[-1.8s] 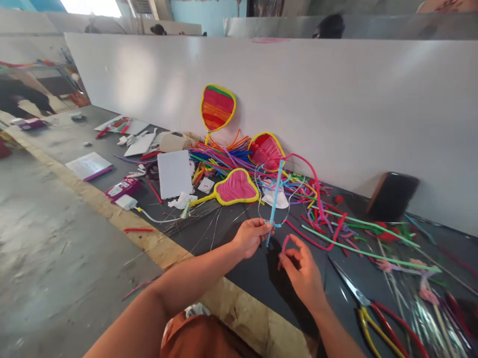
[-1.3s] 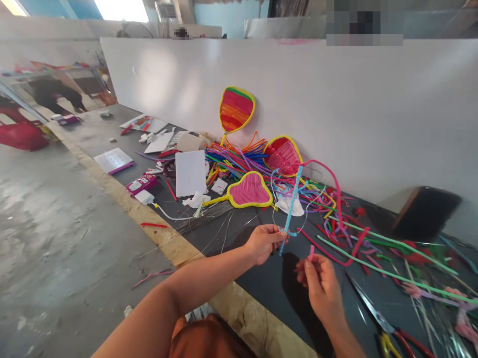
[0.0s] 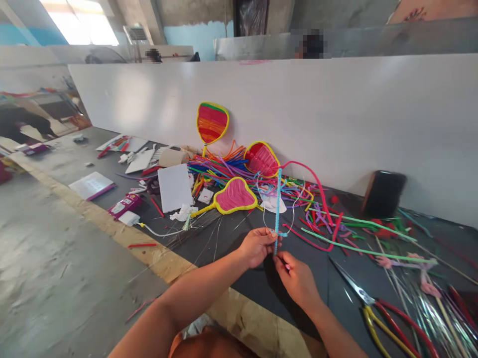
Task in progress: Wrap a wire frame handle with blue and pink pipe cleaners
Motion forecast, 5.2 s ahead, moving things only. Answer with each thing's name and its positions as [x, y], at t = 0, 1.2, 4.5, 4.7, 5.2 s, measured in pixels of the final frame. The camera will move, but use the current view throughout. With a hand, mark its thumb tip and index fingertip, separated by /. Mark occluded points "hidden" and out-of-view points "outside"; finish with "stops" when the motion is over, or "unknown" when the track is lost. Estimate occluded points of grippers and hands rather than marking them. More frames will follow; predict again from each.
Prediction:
wire fan frame with blue spine and long pink tail: [278, 210] [224, 178] [285, 207] [285, 208] [293, 208]
short pink pipe cleaner: [284, 263] [289, 166] hidden [323, 259] [304, 258]
red and pink fan with yellow rim and beaded center: [263, 160] [260, 159] [305, 134] stops
left hand: [279, 234]/[275, 236] [236, 202]/[233, 207] [288, 231]/[281, 233] [289, 230]/[282, 233] [295, 234]/[287, 236]
right hand: [276, 257]/[273, 261] [278, 164]/[279, 167] unknown

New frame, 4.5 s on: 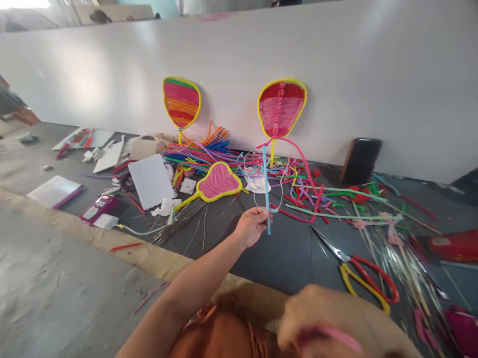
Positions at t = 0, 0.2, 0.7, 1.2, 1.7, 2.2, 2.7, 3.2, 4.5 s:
wire fan frame with blue spine and long pink tail: [267, 189] [266, 190] [275, 188] [277, 188] [285, 195] [292, 198] stops
short pink pipe cleaner: hidden [304, 233] [287, 234] [285, 232] [310, 229] [315, 233] stops
left hand: [270, 212]/[264, 215] [271, 211]/[265, 214] [277, 214]/[270, 216] [278, 215]/[274, 217] [283, 220]/[278, 223] [288, 225]/[282, 227] stops

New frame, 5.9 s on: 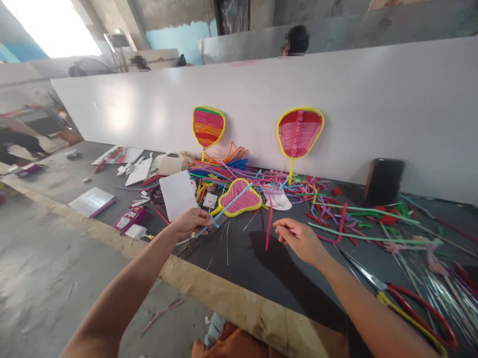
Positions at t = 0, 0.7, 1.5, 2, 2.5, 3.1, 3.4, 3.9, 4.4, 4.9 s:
wire fan frame with blue spine and long pink tail: [228, 207] [230, 203] [230, 203] [229, 203] [233, 201] [235, 200] [259, 218] [282, 236] [277, 218] [292, 233]
short pink pipe cleaner: [290, 234] [296, 240] [297, 250] [296, 250] [278, 209] [277, 194] [316, 207] [348, 229] hidden hidden
wavy pink fan with yellow rim: [240, 198] [240, 198] [240, 198] [240, 198] [240, 198] [240, 198] [266, 213] [286, 229] stops
left hand: [216, 223]/[212, 225] [212, 209]/[208, 207] [212, 210]/[210, 208] [213, 213]/[210, 211] [218, 215]/[206, 213] [221, 216]/[209, 213] [240, 233]/[225, 228] [272, 250]/[260, 251] [270, 236]/[263, 236] [285, 250]/[277, 257]
right hand: [279, 226]/[274, 227] [275, 235]/[274, 236] [275, 243]/[273, 245] [275, 243]/[273, 246] [267, 210]/[265, 208] [261, 199]/[267, 203] [294, 212]/[297, 219] [329, 231]/[325, 233] [308, 266]/[301, 266] [275, 261]/[274, 272]

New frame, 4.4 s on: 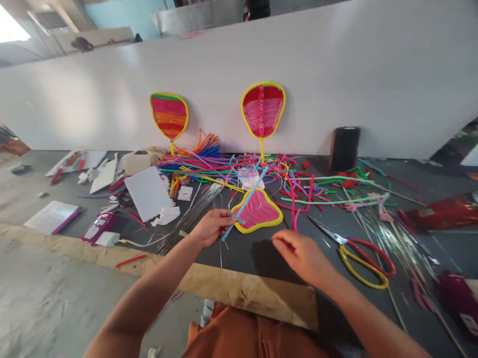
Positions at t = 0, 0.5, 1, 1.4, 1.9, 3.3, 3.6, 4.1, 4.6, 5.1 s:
wire fan frame with blue spine and long pink tail: [246, 202] [260, 214] [251, 221] [244, 223] [268, 216] [241, 171] [274, 177] [278, 183] [303, 202] [299, 207]
short pink pipe cleaner: hidden hidden hidden hidden hidden hidden hidden [288, 224] [297, 229] [297, 229]
left hand: [239, 220]/[235, 222] [254, 230]/[249, 239] [245, 231]/[238, 241] [233, 228]/[227, 236] [257, 231]/[252, 239] [256, 191]/[252, 194] [283, 198]/[279, 202] [285, 203]/[283, 208] [299, 224]/[294, 228] [294, 232]/[292, 233]
right hand: [276, 241]/[272, 242] [245, 243]/[247, 253] [236, 246]/[240, 257] [219, 242]/[221, 252] [242, 245]/[245, 254] [274, 210]/[264, 212] [286, 221]/[283, 229] [302, 213]/[295, 215] [295, 220]/[294, 223] [295, 223]/[294, 225]

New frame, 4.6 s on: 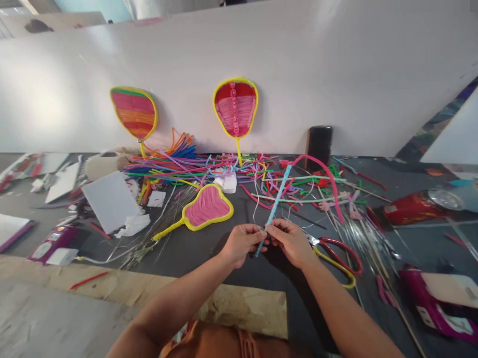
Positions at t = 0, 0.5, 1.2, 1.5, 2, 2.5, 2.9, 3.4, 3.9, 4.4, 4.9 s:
wire fan frame with blue spine and long pink tail: [274, 208] [270, 213] [267, 213] [275, 231] [263, 253] [254, 265] [233, 226] [244, 203] [261, 207] [252, 202] [257, 205]
short pink pipe cleaner: [273, 233] [273, 233] [273, 233] [274, 234] [274, 234] [274, 234] [274, 234] [275, 227] [261, 231] [276, 216] [251, 221]
left hand: [270, 232]/[266, 235] [263, 241]/[263, 241] [261, 236]/[256, 242] [262, 250]/[253, 256] [240, 274]/[231, 280] [231, 294]/[226, 297] [225, 252]/[221, 257] [243, 224]/[241, 230] [253, 233]/[251, 235] [248, 227]/[247, 232] [252, 231]/[252, 235]
right hand: [267, 227]/[267, 229] [265, 231]/[266, 232] [282, 224]/[280, 232] [349, 205]/[342, 194] [306, 221]/[299, 214] [285, 232]/[284, 235] [315, 216]/[308, 212] [277, 229]/[274, 230] [265, 228]/[261, 228] [283, 223]/[276, 223] [253, 231]/[254, 233]

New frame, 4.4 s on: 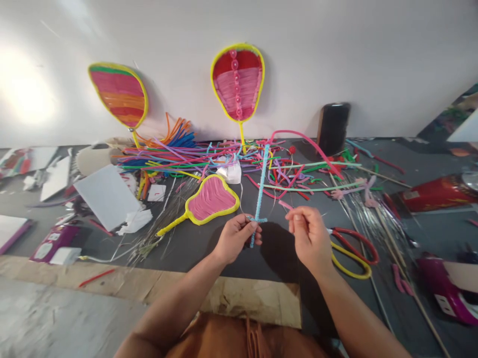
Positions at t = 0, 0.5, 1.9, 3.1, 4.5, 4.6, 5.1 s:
wire fan frame with blue spine and long pink tail: [261, 193] [266, 196] [267, 197] [268, 196] [274, 199] [276, 203] [277, 203]
short pink pipe cleaner: [287, 207] [259, 213] [259, 213] [257, 220] [258, 225] stops
left hand: [258, 221]/[256, 226] [262, 225]/[261, 228] [266, 227]/[261, 228] [260, 225]/[256, 229] [262, 229]/[261, 231] stops
right hand: [296, 215]/[289, 215] [264, 225]/[264, 226] [264, 225]/[263, 228] [268, 226]/[260, 223] [267, 231]/[264, 227] stops

